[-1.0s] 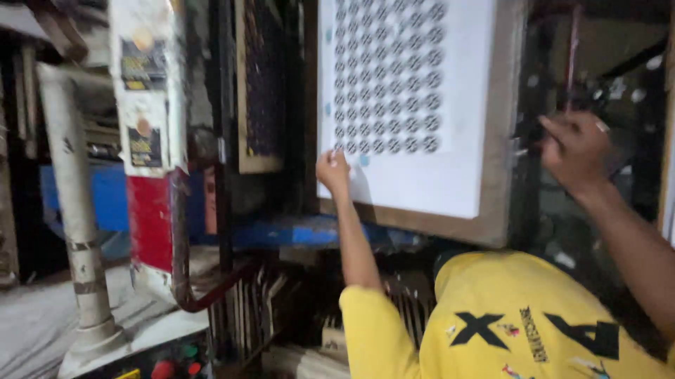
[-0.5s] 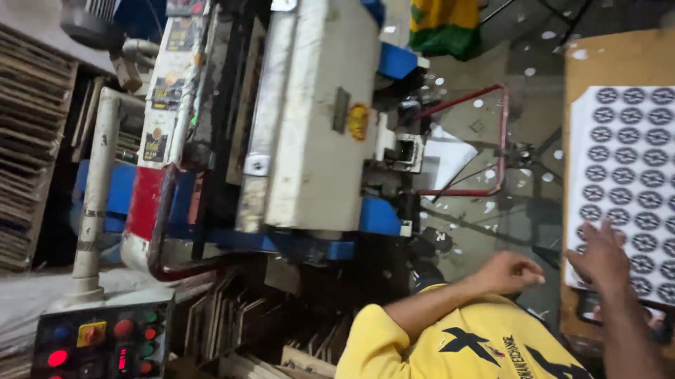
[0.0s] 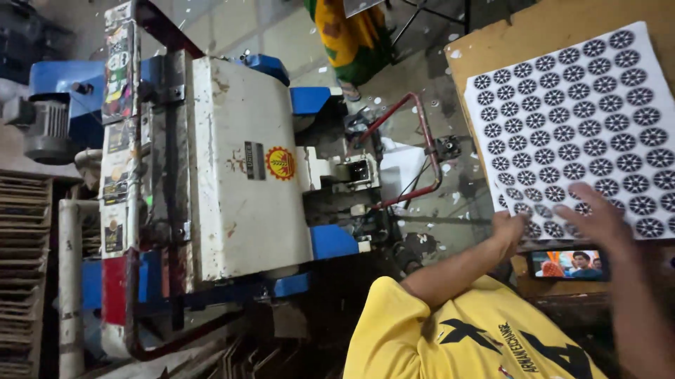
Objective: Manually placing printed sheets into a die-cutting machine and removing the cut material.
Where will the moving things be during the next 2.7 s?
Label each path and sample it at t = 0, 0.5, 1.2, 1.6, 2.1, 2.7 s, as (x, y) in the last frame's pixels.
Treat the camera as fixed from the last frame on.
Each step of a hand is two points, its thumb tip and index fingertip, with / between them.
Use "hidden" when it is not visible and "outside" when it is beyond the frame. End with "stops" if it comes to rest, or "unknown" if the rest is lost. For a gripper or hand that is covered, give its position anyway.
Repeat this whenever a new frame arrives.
white sheet printed with black circles: (570, 135) (471, 151) (344, 160) (284, 146) hidden hidden
white sheet printed with black circles: hidden (627, 210) (627, 210) (627, 210) (627, 210) (503, 152)
left hand: (528, 214)/(529, 214) (429, 196)/(432, 192) (312, 205)/(314, 210) (273, 230)/(275, 225) (460, 237)/(462, 236) (468, 186)/(468, 176)
right hand: (560, 209)/(571, 188) (556, 201)/(544, 187) (389, 170)/(387, 157) (450, 190)/(447, 176) (488, 216)/(493, 193) (605, 218)/(629, 201)

